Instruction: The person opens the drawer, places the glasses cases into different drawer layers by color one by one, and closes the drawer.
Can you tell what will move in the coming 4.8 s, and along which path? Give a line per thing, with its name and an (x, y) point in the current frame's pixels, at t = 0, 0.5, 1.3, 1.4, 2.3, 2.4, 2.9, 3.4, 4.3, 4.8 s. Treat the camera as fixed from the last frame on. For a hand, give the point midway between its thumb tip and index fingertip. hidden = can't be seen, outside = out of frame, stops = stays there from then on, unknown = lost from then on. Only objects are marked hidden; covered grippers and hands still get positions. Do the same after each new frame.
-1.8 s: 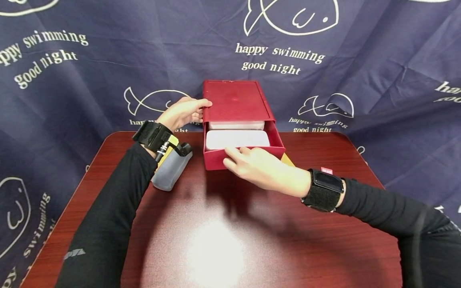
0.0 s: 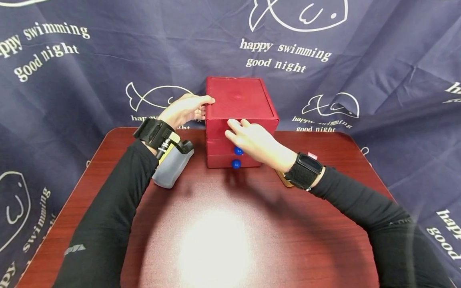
red drawer with blue knob: (238, 147) (238, 147) (237, 148) (238, 148) (238, 147) (238, 147) (238, 150) (240, 155) (242, 163) (243, 165)
right hand: (233, 136) (235, 141) (233, 154) (233, 153) (230, 153) (230, 153) (229, 156) (231, 168) (232, 187) (232, 192)

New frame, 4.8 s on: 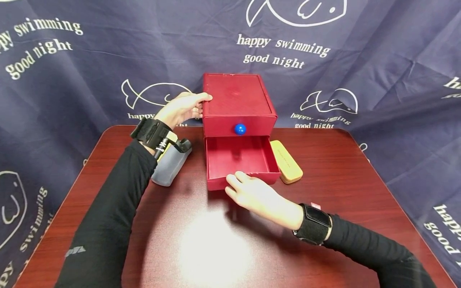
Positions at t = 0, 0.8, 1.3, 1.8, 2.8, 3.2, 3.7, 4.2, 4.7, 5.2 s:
right hand: (230, 190) (233, 192) (236, 192) (242, 177) (292, 134) (284, 150) (281, 157) (280, 157) (280, 160) (279, 163)

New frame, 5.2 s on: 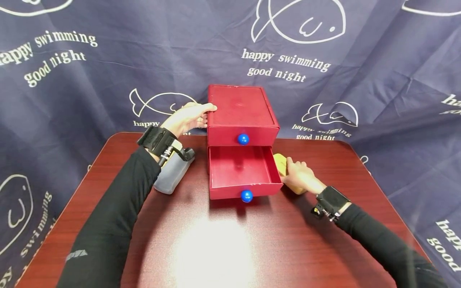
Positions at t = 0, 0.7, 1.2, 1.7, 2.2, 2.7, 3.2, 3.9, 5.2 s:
yellow glasses case: (290, 174) (298, 175) (305, 144) (311, 118) (285, 124) (265, 152) (264, 165) (254, 165) (243, 163)
right hand: (281, 172) (286, 171) (299, 139) (307, 111) (280, 122) (255, 153) (251, 168) (248, 171) (235, 165)

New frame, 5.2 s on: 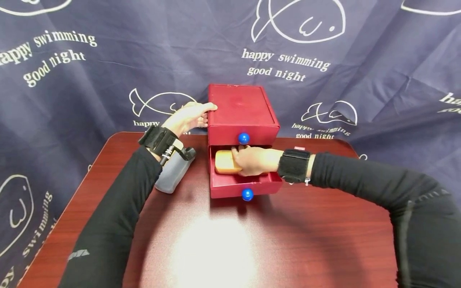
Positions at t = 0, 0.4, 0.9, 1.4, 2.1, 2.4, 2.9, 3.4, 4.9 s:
left hand: (213, 109) (213, 109) (213, 108) (213, 108) (213, 108) (212, 109) (203, 110) (180, 125) (158, 156)
right hand: (235, 164) (235, 160) (235, 154) (237, 154) (245, 163) (249, 148) (272, 107) (265, 110) (264, 111)

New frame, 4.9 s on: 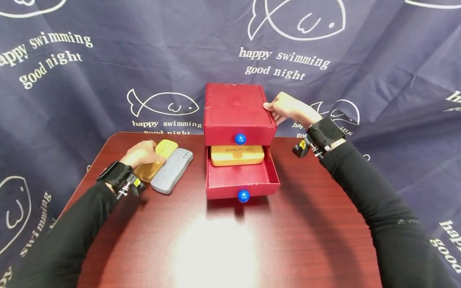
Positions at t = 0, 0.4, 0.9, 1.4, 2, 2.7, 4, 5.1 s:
yellow glasses case: (156, 160) (157, 159) (157, 159) (158, 159) (158, 159) (156, 156) (168, 116) (246, 144)
left hand: (156, 156) (155, 159) (155, 161) (154, 159) (154, 162) (152, 159) (171, 112) (251, 144)

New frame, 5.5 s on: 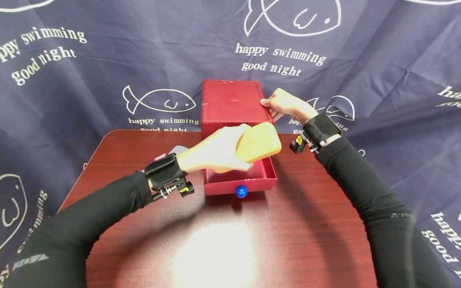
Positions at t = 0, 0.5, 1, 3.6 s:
yellow glasses case: (246, 149) (246, 157) (239, 162) hidden
left hand: (251, 153) (247, 165) (239, 169) unknown

